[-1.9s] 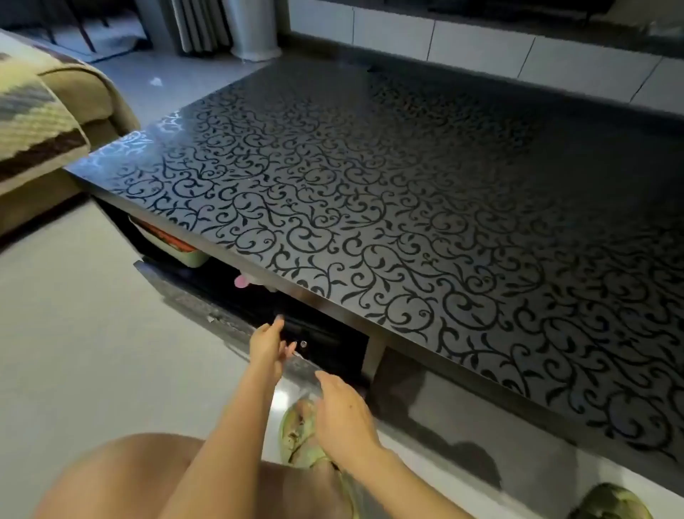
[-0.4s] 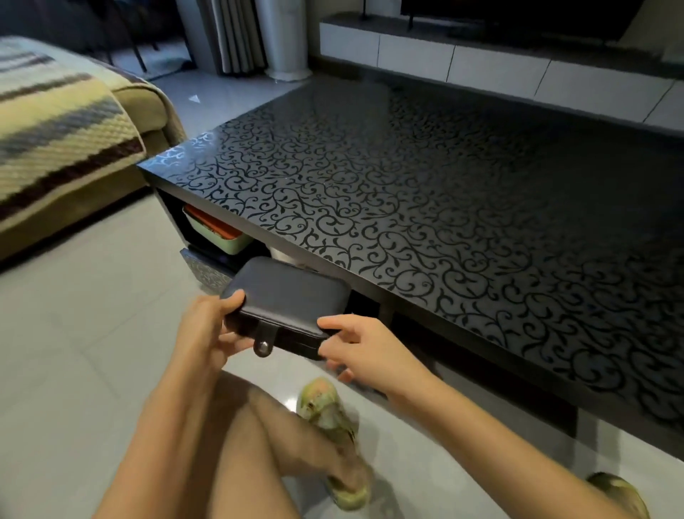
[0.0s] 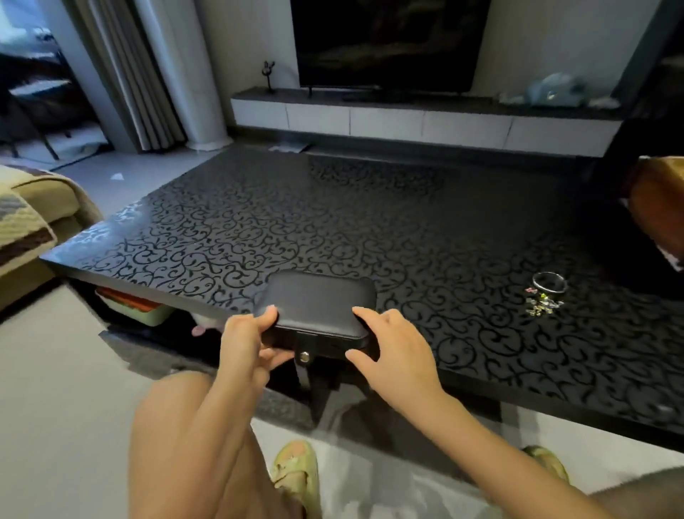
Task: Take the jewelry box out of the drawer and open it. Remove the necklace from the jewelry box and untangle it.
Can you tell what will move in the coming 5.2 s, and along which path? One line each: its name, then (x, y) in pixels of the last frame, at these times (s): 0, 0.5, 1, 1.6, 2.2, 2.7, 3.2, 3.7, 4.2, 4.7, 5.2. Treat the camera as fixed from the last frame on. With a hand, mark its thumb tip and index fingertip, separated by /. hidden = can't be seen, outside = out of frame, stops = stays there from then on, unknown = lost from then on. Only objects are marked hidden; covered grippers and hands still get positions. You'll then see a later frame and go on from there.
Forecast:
black jewelry box with white lining: (317, 315) (448, 279) (443, 278) (445, 275) (442, 268) (438, 271) (444, 260) (444, 229) stops
tangled yellow-gold and silver chains: hidden hidden hidden (448, 271) (447, 268) (442, 266) (461, 233) (431, 253) (374, 265) (371, 260) (378, 258)
left hand: (278, 315)/(278, 318) (418, 270)/(402, 275) (409, 307)/(426, 238) (409, 310)/(407, 233) (424, 305)/(424, 232) (431, 315)/(433, 241) (426, 294)/(420, 239) (420, 258)/(420, 217) (363, 254)/(374, 251) (364, 282)/(376, 274) (370, 301)/(383, 291)
right hand: (345, 340)/(353, 295) (466, 303)/(478, 269) (460, 308)/(451, 254) (477, 202)/(484, 227) (437, 270)/(445, 263) (446, 266)/(444, 269) (469, 234)/(460, 246) (426, 255)/(422, 264) (370, 271)/(370, 277) (380, 273)/(386, 269) (397, 282)/(396, 272)

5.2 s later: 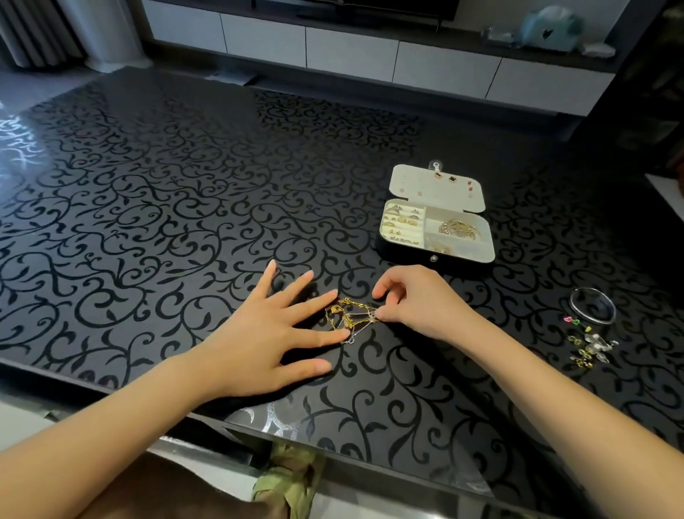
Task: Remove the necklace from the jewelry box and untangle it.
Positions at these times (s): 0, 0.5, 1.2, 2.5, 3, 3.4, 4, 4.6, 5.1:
tangled yellow-gold and silver chains: (349, 318) (366, 322) (375, 314) stops
tangled rose-gold necklace bunch: (439, 248) (439, 248) (439, 249) (495, 229) (464, 351) (463, 347) (475, 336) (475, 312) (473, 309)
left hand: (330, 360)/(351, 332) (335, 370)/(359, 337) (412, 243)/(413, 243) (390, 258)/(420, 254) (393, 259)/(422, 252) (412, 288)/(437, 274) (432, 347)/(450, 338) (419, 323)/(434, 300) (401, 237)/(423, 227)
right hand: (373, 311)/(371, 297) (388, 330)/(384, 292) (444, 244)/(437, 242) (489, 211)/(496, 228) (463, 334)/(468, 338) (466, 329)/(470, 329) (479, 315)/(483, 311) (498, 307)/(491, 293) (488, 222)/(485, 232)

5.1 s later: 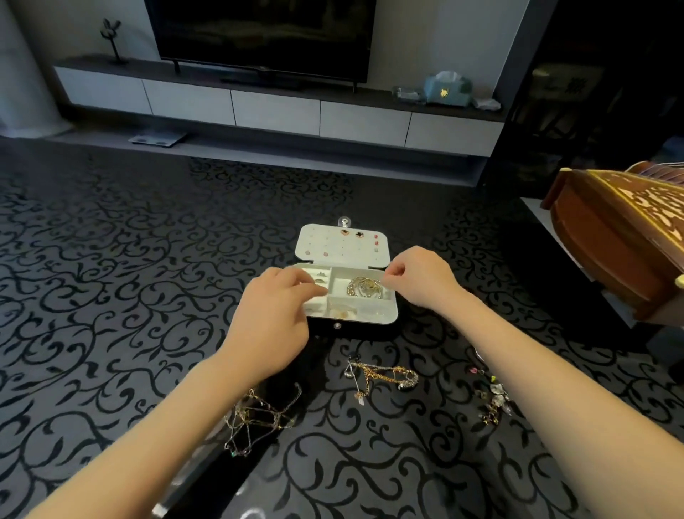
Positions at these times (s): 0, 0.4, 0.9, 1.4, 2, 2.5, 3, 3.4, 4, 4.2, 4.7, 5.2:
black jewelry box with white lining: (344, 284) (344, 284) (344, 284) (344, 284) (344, 284) (344, 284) (344, 284) (344, 284) (344, 284) (344, 284) (341, 286) (342, 268)
pale chain bunch with square pendant: (367, 288) (360, 287) (357, 288) (374, 285) (391, 251) (404, 441) (379, 508) (386, 482) (409, 483) (412, 494) stops
left hand: (292, 310)/(321, 294) (280, 287)/(310, 278) (297, 296)/(316, 283) (294, 298)/(317, 288) (294, 312)/(318, 302) (304, 370)/(328, 355) (313, 490)/(371, 483) (313, 507)/(376, 503) (307, 487)/(361, 461) (299, 470)/(349, 441) (296, 320)/(289, 293) (297, 293)/(294, 277)
right hand: (388, 277)/(389, 287) (367, 287)/(368, 283) (371, 284)/(377, 284) (375, 257)/(378, 266) (395, 226)/(393, 235) (399, 399)/(411, 418) (414, 464)/(426, 481) (433, 462)/(434, 472) (473, 510)/(455, 484) (470, 495)/(454, 471) (373, 331)/(380, 306) (373, 298)/(384, 288)

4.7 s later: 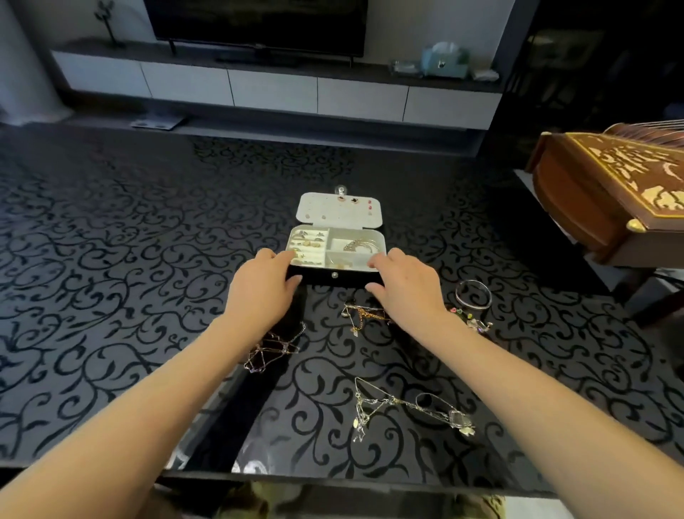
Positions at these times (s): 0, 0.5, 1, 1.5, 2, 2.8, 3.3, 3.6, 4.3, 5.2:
black jewelry box with white lining: (337, 242) (338, 227) stops
tangled yellow-gold and silver chains: (273, 350) (273, 350) (262, 342) (229, 341) (233, 350) (248, 347) (247, 344) (256, 344) (262, 339) (251, 349)
left hand: (298, 270)/(291, 248) (298, 249)/(295, 236) (230, 355)/(255, 340) (201, 381)/(228, 362) (206, 355)/(224, 349) (230, 383)/(252, 370) (234, 359)/(248, 349) (237, 360)/(252, 355) (264, 338)/(264, 330) (246, 313)/(248, 321)
right hand: (365, 278)/(371, 257) (365, 251)/(375, 243) (291, 325)/(288, 317) (286, 333)/(289, 342) (259, 335)/(263, 329) (282, 293)/(290, 305) (263, 339)/(267, 341) (281, 335)/(286, 343) (303, 372)/(260, 353) (270, 351)/(267, 350)

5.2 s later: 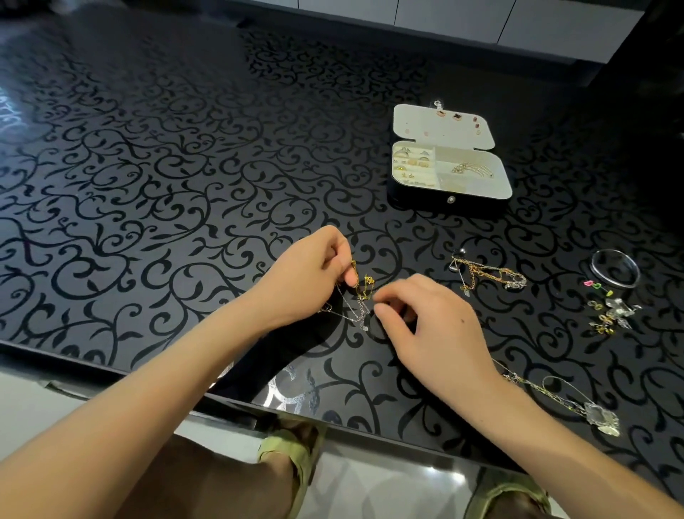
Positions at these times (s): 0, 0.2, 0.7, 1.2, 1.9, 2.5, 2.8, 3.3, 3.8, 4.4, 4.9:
tangled yellow-gold and silver chains: (357, 295) (351, 298) (355, 282) (369, 297) (347, 268) (350, 277) (351, 280) (340, 291) (346, 261) (332, 280) (334, 276)
left hand: (347, 251)/(351, 262) (352, 249)/(354, 262) (333, 247)/(338, 259) (357, 267)/(354, 261) (380, 304)/(383, 313) (355, 352)/(366, 346) (328, 282)/(325, 275) (318, 265)/(309, 251) (339, 282)/(348, 275) (308, 274)/(315, 277) (335, 276)/(327, 245)
right hand: (376, 301)/(369, 299) (343, 280)/(343, 272) (365, 263)/(374, 283) (371, 267)/(379, 289) (400, 230)/(402, 245) (393, 229)/(402, 252) (389, 282)/(400, 294) (329, 255)/(343, 261) (338, 229)/(350, 240) (357, 291)/(364, 297) (322, 254)/(332, 255)

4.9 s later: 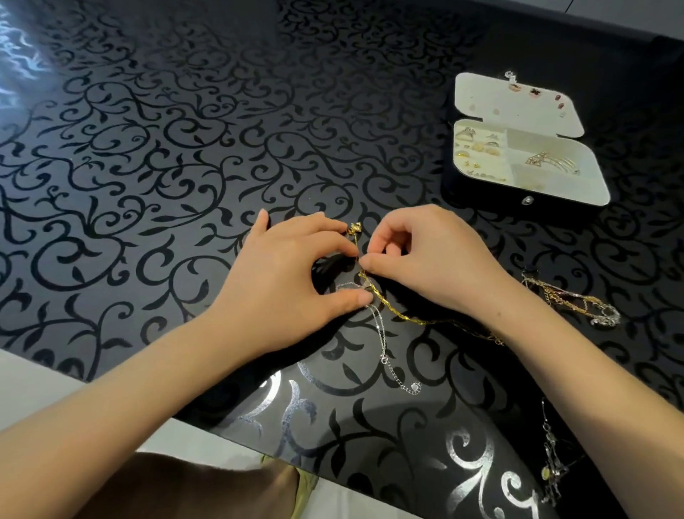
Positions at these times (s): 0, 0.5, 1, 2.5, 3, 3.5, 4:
left hand: (377, 295)/(365, 247) (370, 333)/(376, 243) (367, 322)/(367, 297) (349, 320)/(341, 320) (344, 317)/(342, 307) (338, 313)/(338, 306) (336, 307)/(336, 301)
right hand: (358, 258)/(370, 261) (368, 242)/(373, 248) (357, 325)/(373, 324) (399, 276)/(401, 303) (406, 247)/(406, 277) (431, 202)/(430, 233) (410, 218)/(413, 230)

